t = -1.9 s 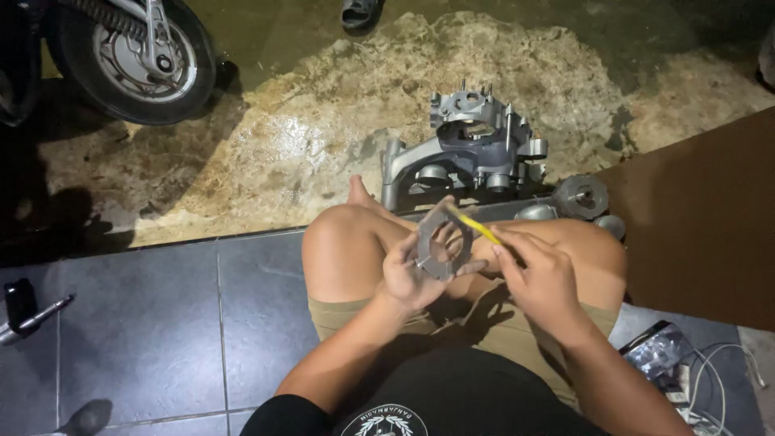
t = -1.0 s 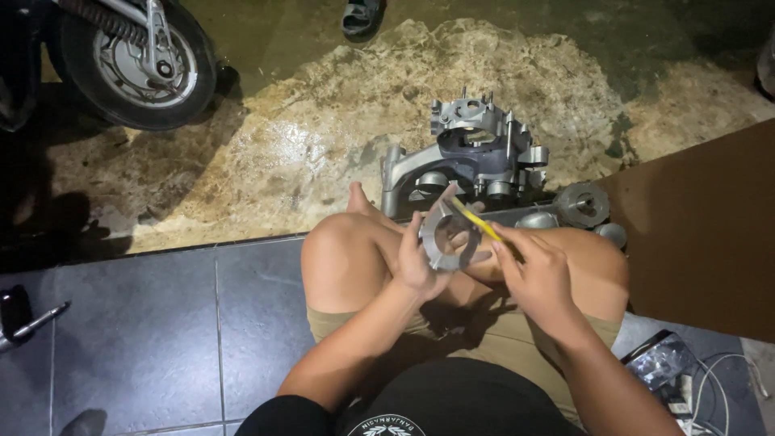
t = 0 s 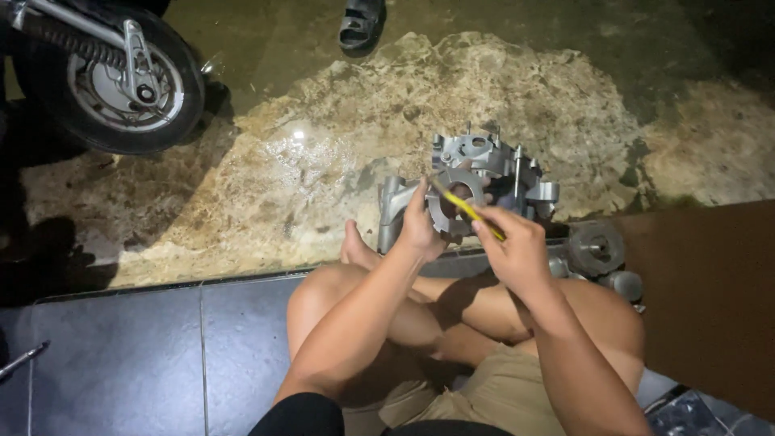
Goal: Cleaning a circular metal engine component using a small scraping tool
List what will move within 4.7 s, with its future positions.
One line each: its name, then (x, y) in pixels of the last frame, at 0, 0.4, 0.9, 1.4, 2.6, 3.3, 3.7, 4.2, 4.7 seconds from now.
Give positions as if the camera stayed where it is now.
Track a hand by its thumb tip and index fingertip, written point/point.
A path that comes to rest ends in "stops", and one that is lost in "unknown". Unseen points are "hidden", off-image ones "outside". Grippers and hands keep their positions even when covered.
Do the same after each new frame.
notched metal ring plate: (457, 201) (458, 204) (464, 211) (466, 216) (461, 214) stops
small yellow-handled scraping brush: (465, 208) (468, 216) (472, 220) (470, 223) (488, 204) (480, 217) (495, 200) (486, 207) (492, 202)
left hand: (426, 167)/(467, 179) (425, 169)/(472, 179) (439, 183)/(480, 171) (441, 180)/(481, 196) (437, 186)/(478, 193) (433, 182)/(468, 195) (429, 192)/(465, 186) (432, 186)/(466, 191) (437, 186)/(468, 191)
right hand: (475, 221)/(468, 212) (476, 227)/(473, 219) (482, 232)/(476, 223) (479, 236)/(473, 228) (497, 222)/(490, 211) (485, 234)/(481, 221) (504, 216)/(500, 202) (488, 224)/(488, 215) (499, 217)/(495, 206)

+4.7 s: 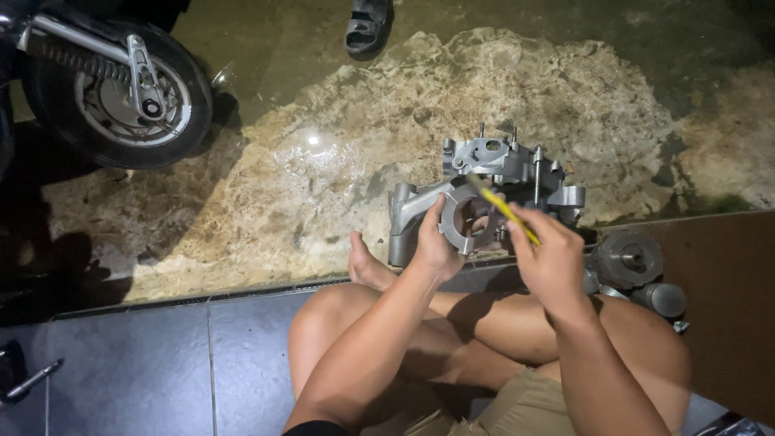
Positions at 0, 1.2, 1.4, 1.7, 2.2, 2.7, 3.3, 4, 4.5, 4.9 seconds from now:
notched metal ring plate: (470, 218) (465, 216) (464, 216) (467, 218) (468, 220) (471, 220) (473, 221) (484, 231) (481, 233) (476, 234)
small yellow-handled scraping brush: (504, 208) (489, 221) (489, 222) (498, 212) (486, 230) (496, 219) (485, 226) (486, 229) (487, 226) (505, 210)
left hand: (444, 193)/(478, 197) (438, 192)/(477, 195) (430, 186)/(474, 191) (436, 194)/(479, 200) (424, 193)/(474, 205) (450, 197)/(481, 214) (458, 203)/(489, 216) (466, 213)/(492, 225) (462, 212)/(498, 221) (455, 209)/(493, 221)
right hand: (512, 224)/(508, 213) (503, 235)/(494, 224) (499, 238)/(492, 227) (512, 229)/(504, 218) (502, 244)/(494, 234) (507, 237)/(500, 227) (505, 239)/(499, 231) (506, 234)/(500, 226) (508, 234)/(503, 227) (525, 222)/(520, 213)

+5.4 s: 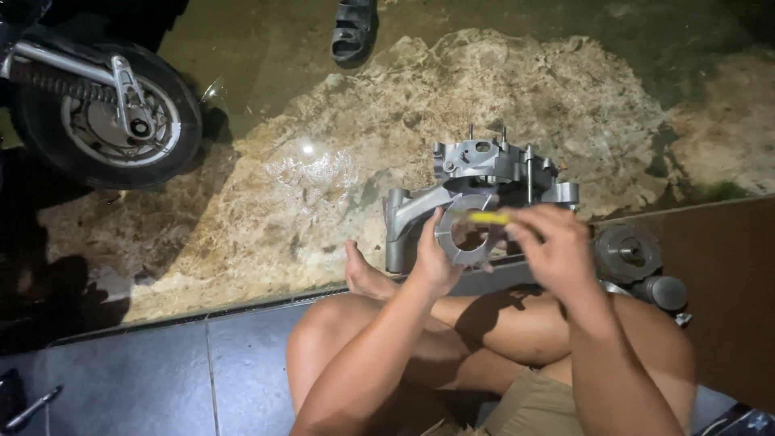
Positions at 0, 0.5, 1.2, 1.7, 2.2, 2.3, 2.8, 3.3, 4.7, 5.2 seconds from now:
small yellow-handled scraping brush: (492, 218) (491, 216) (468, 235) (487, 220) (487, 224) (488, 222) (482, 236) (490, 220) (506, 209) (489, 223)
left hand: (439, 208)/(481, 215) (436, 213)/(466, 198) (432, 201)/(460, 181) (435, 199)/(468, 186) (433, 190)/(468, 185) (436, 201)/(475, 179) (433, 198)/(472, 187) (430, 196)/(480, 201) (438, 209)/(476, 207) (428, 191)/(479, 198)
right hand: (510, 231)/(510, 221) (501, 230)/(497, 220) (483, 246)/(478, 238) (499, 236)/(497, 229) (497, 244)/(496, 236) (499, 240)/(495, 233) (496, 250)/(490, 240) (498, 236)/(497, 228) (514, 226)/(509, 220) (497, 238)/(494, 230)

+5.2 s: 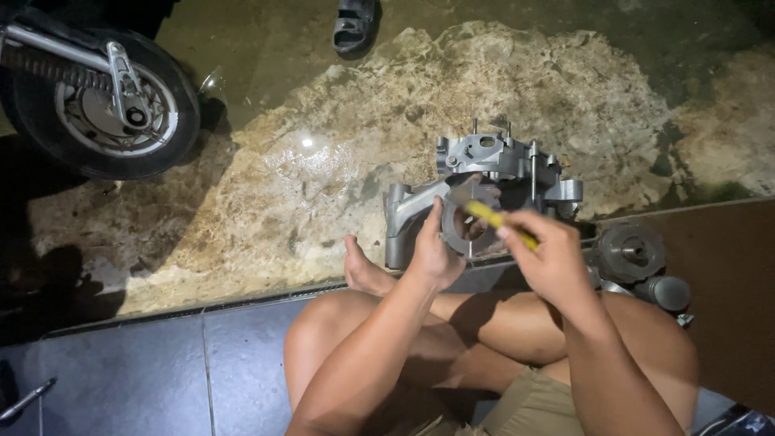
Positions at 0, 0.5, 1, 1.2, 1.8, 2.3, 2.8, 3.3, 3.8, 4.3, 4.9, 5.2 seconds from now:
small yellow-handled scraping brush: (494, 218) (498, 207) (495, 206) (495, 206) (488, 218) (482, 227) (483, 229) (493, 216) (487, 227) (492, 219) (487, 228) (496, 212)
left hand: (433, 185)/(484, 193) (438, 185)/(488, 193) (436, 192)/(479, 190) (441, 196)/(480, 196) (441, 186)/(486, 196) (432, 188)/(480, 195) (434, 206)/(469, 209) (438, 186)/(487, 195) (444, 187)/(482, 195) (443, 193)/(480, 201) stops
right hand: (502, 234)/(499, 226) (507, 223)/(503, 216) (507, 219)/(501, 214) (505, 222)/(502, 215) (497, 228)/(492, 221) (493, 235)/(486, 229) (494, 238)/(491, 233) (500, 231)/(496, 224) (497, 241)/(493, 235) (504, 233)/(500, 230) (498, 238)/(494, 233) (503, 229)/(501, 223)

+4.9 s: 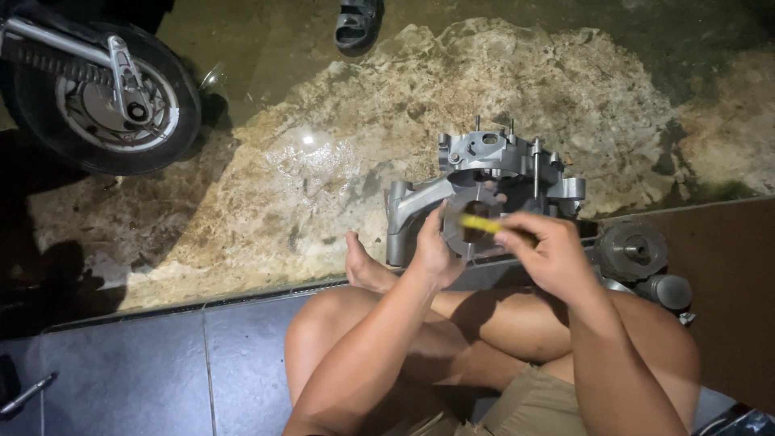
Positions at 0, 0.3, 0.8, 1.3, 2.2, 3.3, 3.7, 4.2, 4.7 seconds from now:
small yellow-handled scraping brush: (489, 226) (498, 211) (491, 231) (498, 224) (484, 225) (492, 209) (478, 221) (476, 213) (474, 216)
left hand: (448, 198)/(483, 202) (448, 197)/(484, 198) (445, 203)/(480, 204) (442, 193)/(480, 186) (447, 198)/(475, 171) (441, 180)/(480, 191) (449, 181)/(480, 195) (444, 197)/(483, 194) (444, 199)/(478, 178)
right hand: (500, 237)/(496, 232) (505, 228)/(503, 222) (499, 241)/(497, 236) (507, 233)/(500, 227) (495, 241)/(489, 234) (500, 224)/(498, 220) (483, 233)/(482, 229) stops

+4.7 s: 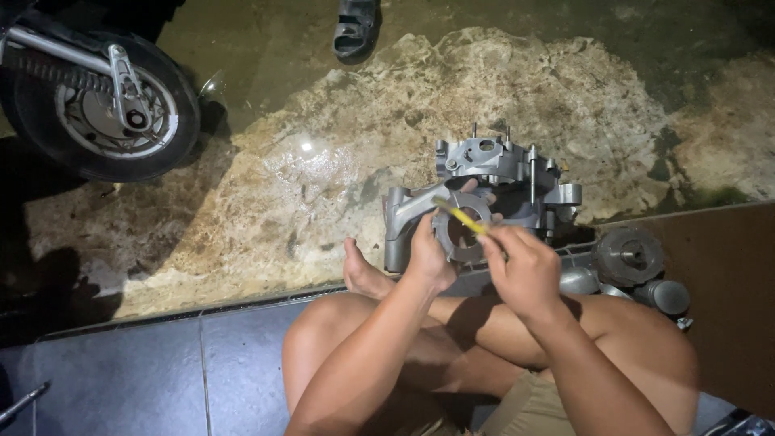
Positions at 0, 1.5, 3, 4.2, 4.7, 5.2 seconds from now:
small yellow-handled scraping brush: (470, 222) (471, 226) (487, 213) (491, 216) (486, 217) (512, 210)
left hand: (441, 205)/(474, 184) (433, 209)/(466, 185) (442, 193)/(481, 192) (444, 201)/(467, 206) (445, 212)/(467, 216) (438, 209)/(483, 212)
right hand: (484, 239)/(486, 238) (482, 241)/(483, 239) (494, 226)/(497, 223) (497, 233)/(497, 229) (491, 233)/(492, 229) (516, 222)/(514, 215)

